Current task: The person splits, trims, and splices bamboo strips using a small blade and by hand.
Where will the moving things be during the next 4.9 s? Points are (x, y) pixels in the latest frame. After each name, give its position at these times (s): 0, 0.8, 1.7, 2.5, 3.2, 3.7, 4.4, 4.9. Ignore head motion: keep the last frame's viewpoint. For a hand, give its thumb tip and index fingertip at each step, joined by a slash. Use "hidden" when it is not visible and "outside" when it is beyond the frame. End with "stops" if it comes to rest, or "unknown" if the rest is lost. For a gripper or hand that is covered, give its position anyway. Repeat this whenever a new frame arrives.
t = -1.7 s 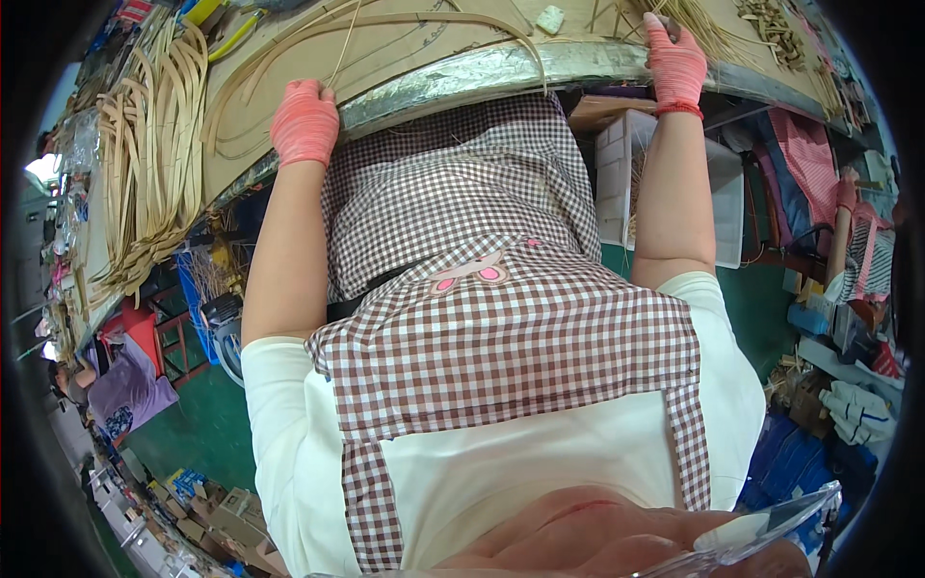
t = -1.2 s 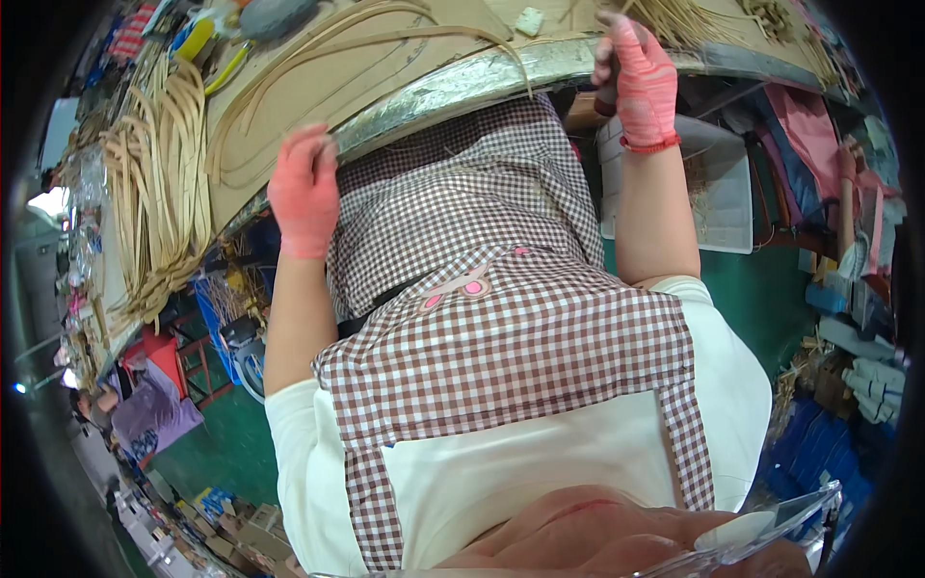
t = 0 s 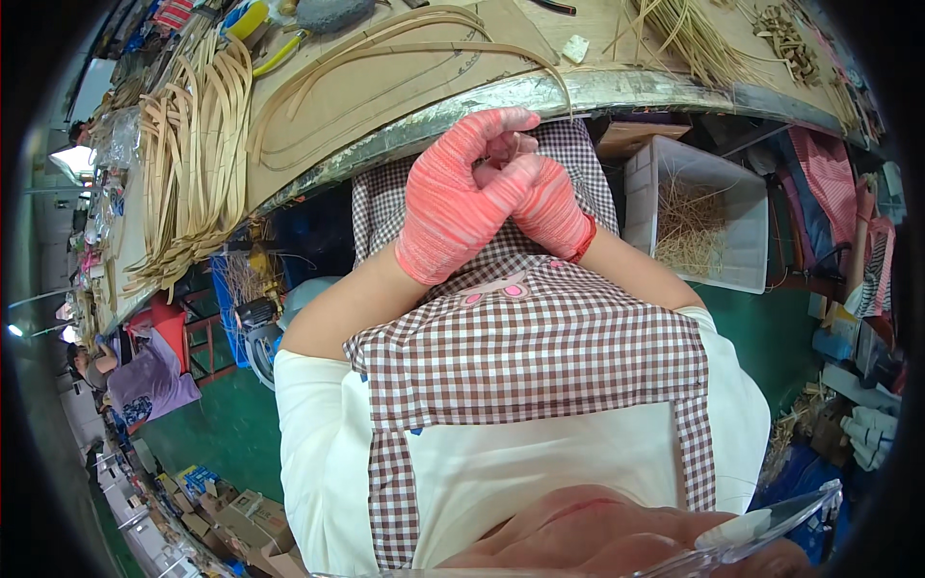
thin bamboo strip: hidden (334, 211) (317, 211) (332, 216) (355, 215) (418, 212) (508, 197) (521, 197)
small dark-handled knife: hidden (504, 214) (506, 221) (503, 209) hidden hidden (524, 195) (568, 184)
left hand: (515, 156)/(526, 120) (491, 227)/(497, 213) (490, 232)/(497, 216) (494, 227)/(497, 209) (474, 208)/(468, 191) (497, 209)/(496, 191) (511, 209)/(510, 193) (507, 216)/(509, 213)
right hand: (476, 176)/(477, 163) (507, 230)/(501, 203) (500, 237)/(499, 207) (499, 226)/(507, 200) (516, 208)/(523, 185) (526, 194)/(524, 182) (527, 184)/(516, 201) (594, 154)/(548, 182)

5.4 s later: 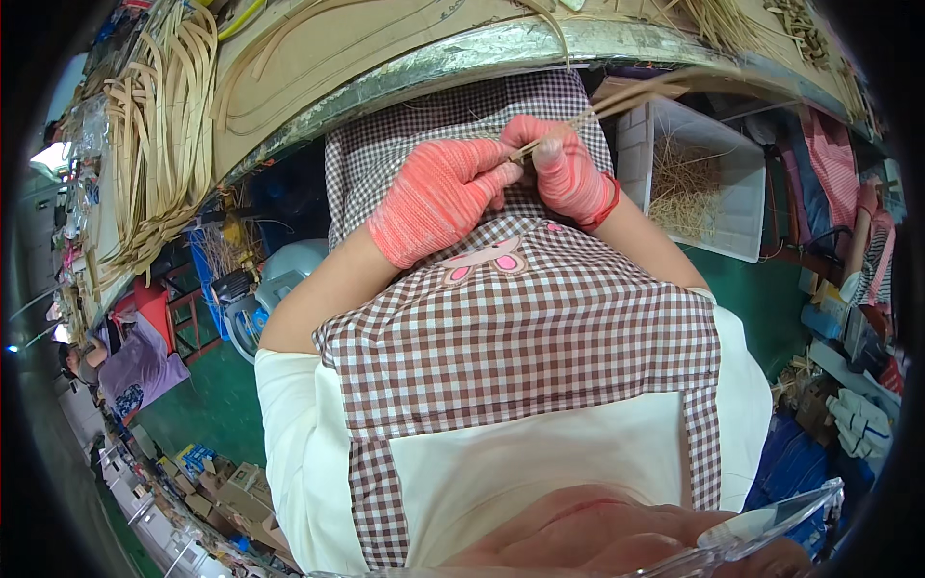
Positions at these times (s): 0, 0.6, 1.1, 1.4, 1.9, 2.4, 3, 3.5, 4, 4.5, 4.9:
thin bamboo strip: (517, 153) (524, 143) (534, 153) (533, 158) (533, 147) (534, 149) (529, 140) (555, 140) (587, 139) (601, 117) (607, 98)
small dark-handled knife: (529, 159) (553, 141) (553, 147) (553, 155) (567, 138) (557, 150) (555, 134) hidden hidden hidden hidden
left hand: (514, 172)/(518, 170) (501, 172)/(501, 165) (518, 180)/(518, 186) (522, 184)/(524, 189) (509, 172)/(510, 165) (509, 175)/(508, 168) (500, 170)/(497, 156) (506, 176)/(498, 163) (494, 178)/(489, 163) (476, 174)/(469, 159) (463, 158)/(458, 146)
right hand: (561, 144)/(515, 159) (584, 117)/(530, 139) (597, 127)/(532, 153) (599, 119)/(536, 163) (604, 112)/(542, 137) (596, 114)/(538, 157) (574, 124)/(541, 132) (506, 172)/(504, 159) (498, 181)/(507, 161) (503, 158)/(510, 147) (540, 123)/(534, 124)

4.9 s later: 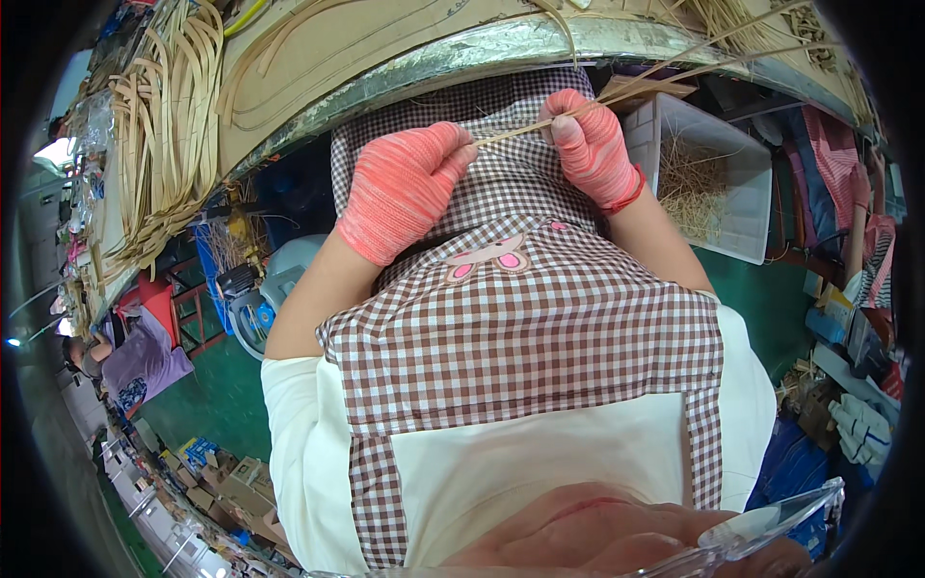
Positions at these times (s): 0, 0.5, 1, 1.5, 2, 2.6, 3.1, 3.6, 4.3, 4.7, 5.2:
thin bamboo strip: (614, 95) (574, 81) (564, 53) outside hidden hidden hidden hidden hidden hidden hidden
small dark-handled knife: hidden (554, 152) (568, 133) (699, 20) (733, 18) (587, 55) (577, 121) (544, 142) (535, 161) stops
wide curved bamboo strip: (559, 20) (559, 20) (559, 20) (559, 20) (559, 20) outside (260, 78) (269, 223) (288, 204) stops
left hand: (470, 154)/(465, 142) (485, 142)/(484, 143) (494, 149)/(495, 124) (490, 151)/(484, 108) (495, 158)/(489, 119) (495, 156)/(492, 118) (490, 144)/(483, 77) (488, 158)/(492, 125) (501, 174)/(504, 150) stops
right hand: (548, 119)/(541, 121) (543, 116)/(527, 111) (559, 89)/(550, 84) outside outside (558, 58)/(568, 35) (535, 103)/(526, 91) (537, 139)/(518, 140) (511, 181)/(511, 153) stops

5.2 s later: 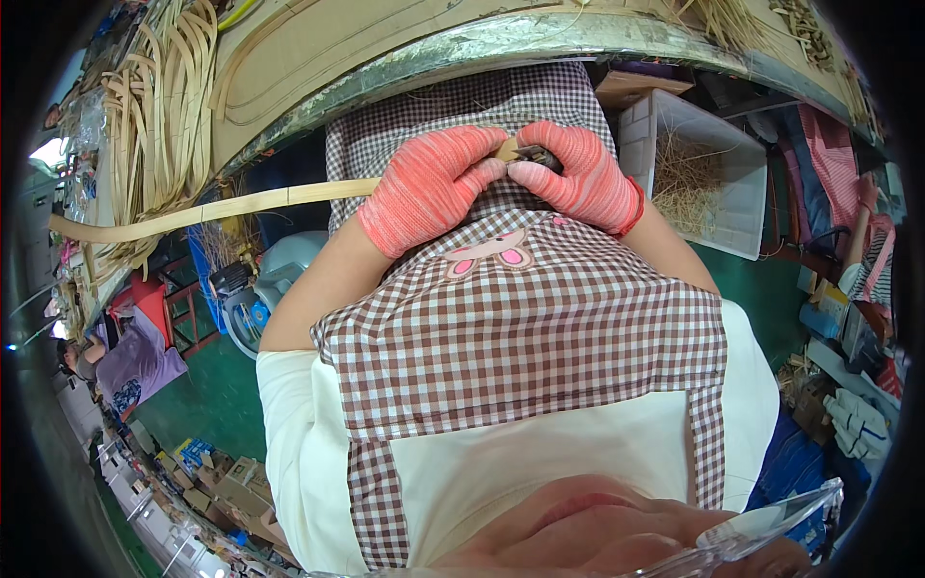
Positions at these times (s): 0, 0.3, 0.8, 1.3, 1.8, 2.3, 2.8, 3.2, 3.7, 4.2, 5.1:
small dark-handled knife: (535, 155) (518, 160) (584, 115) (607, 107) (630, 99) (549, 115) (573, 123) (546, 111) (567, 106) (605, 100) (504, 128)
wide curved bamboo strip: (288, 197) (288, 213) (347, 186) (431, 168) (528, 119) (510, 130) (495, 118) (474, 123) (439, 111) (484, 142) (452, 129)
left hand: (502, 168)/(505, 144) (502, 169)/(504, 144) (459, 171)/(453, 145) (507, 156)/(502, 110) (466, 175)/(463, 146) (486, 169)/(478, 142) (479, 155)/(469, 133) (454, 152)/(446, 124) (272, 61)/(271, 44) (399, 89)/(409, 45) (480, 149)/(476, 107)
right hand: (512, 174)/(510, 149) (503, 174)/(504, 151) (575, 112)/(570, 101) (525, 133)/(508, 118) (657, 75)/(614, 75) (538, 117)/(525, 110) (575, 105)/(552, 116) (516, 126)/(525, 85) (533, 107)/(539, 100) (572, 94)/(565, 85) (474, 159)/(481, 112)

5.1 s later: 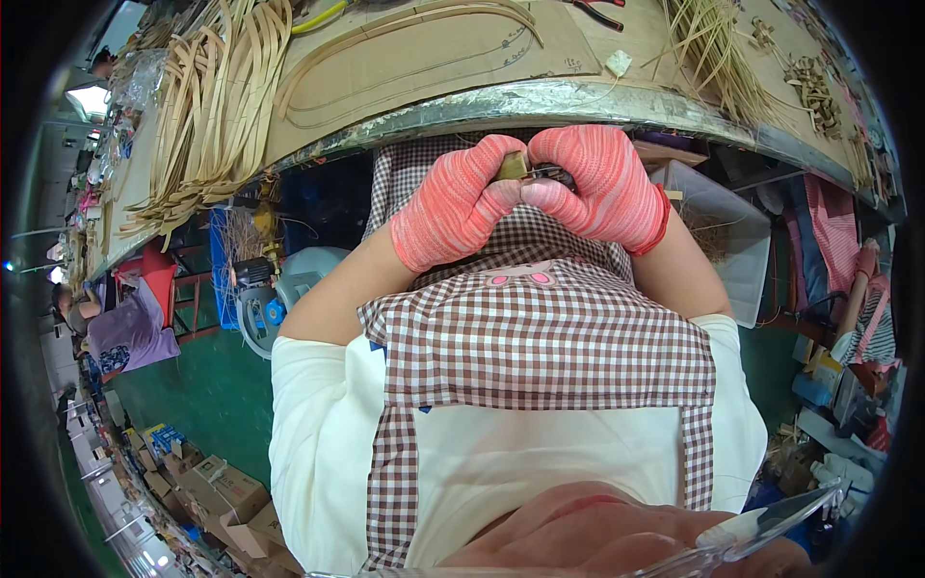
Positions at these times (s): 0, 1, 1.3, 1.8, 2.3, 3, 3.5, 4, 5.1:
small dark-handled knife: (548, 175) (630, 81) (754, 37) (703, 41) (628, 90) (654, 106) (681, 189) (671, 111) (756, 172)
wide curved bamboo strip: (512, 168) (587, 60) (628, 63) (619, 72) (598, 85) (604, 111) (576, 65) (600, 99) (639, 124)
left hand: (528, 188)/(526, 156) (595, 122)/(600, 60) (603, 138)/(596, 68) (578, 121)/(602, 96) (573, 125)/(593, 93) (576, 141)/(580, 115) (554, 97)/(552, 71) (571, 128)/(578, 100) (532, 145)/(541, 120)
right hand: (523, 194)/(531, 159) (597, 90)/(597, 55) outside/(716, 1) (688, 35)/(673, 10) (608, 94)/(605, 55) (657, 98)/(633, 86) (655, 188)/(649, 163) (630, 106)/(649, 78) (785, 148)/(767, 126)

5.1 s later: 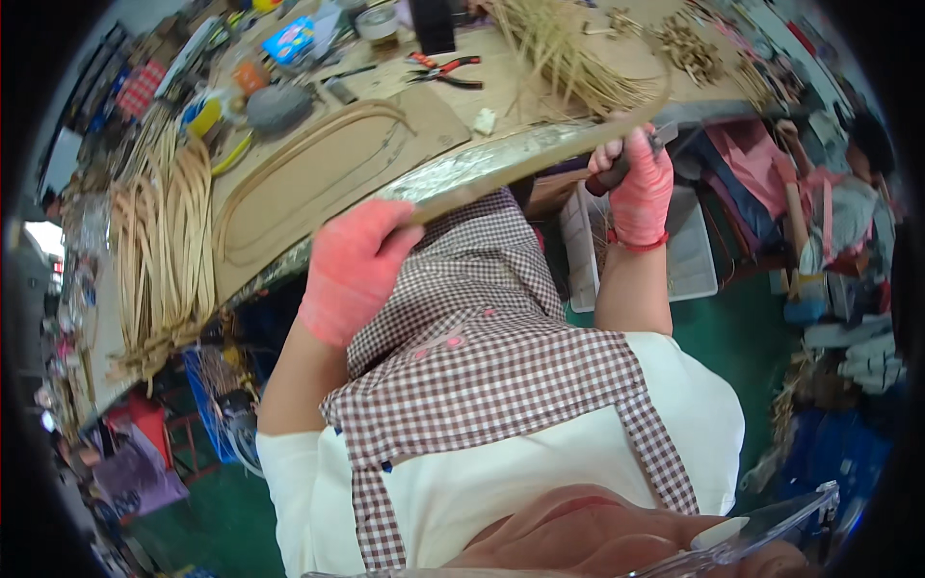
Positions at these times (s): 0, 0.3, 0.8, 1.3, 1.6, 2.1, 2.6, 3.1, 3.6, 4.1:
small dark-handled knife: (622, 165) (627, 170) (597, 152) (472, 238) (460, 274) (458, 279) (458, 276) (455, 275) (471, 244) (465, 268)
wide curved bamboo strip: (491, 181) (467, 221) (428, 235) (292, 336) (284, 334) (286, 330) (288, 327) (286, 332) (312, 316) (341, 335)
left hand: (411, 236)/(411, 212) (375, 254)/(374, 241) (323, 264)/(330, 247) (451, 274)/(445, 235) (437, 291)/(439, 277) (438, 295)/(440, 281) (441, 293)/(442, 276) (442, 292)/(443, 274) (419, 285)/(412, 258) (445, 293)/(438, 273)
right hand: (638, 127)/(618, 117) (663, 129)/(627, 116) (575, 135)/(570, 128) (438, 252)/(436, 236) (446, 295)/(443, 270) (443, 302)/(446, 283) (442, 300)/(445, 279) (439, 298)/(440, 272) (454, 259)/(461, 234) (445, 288)/(445, 264)

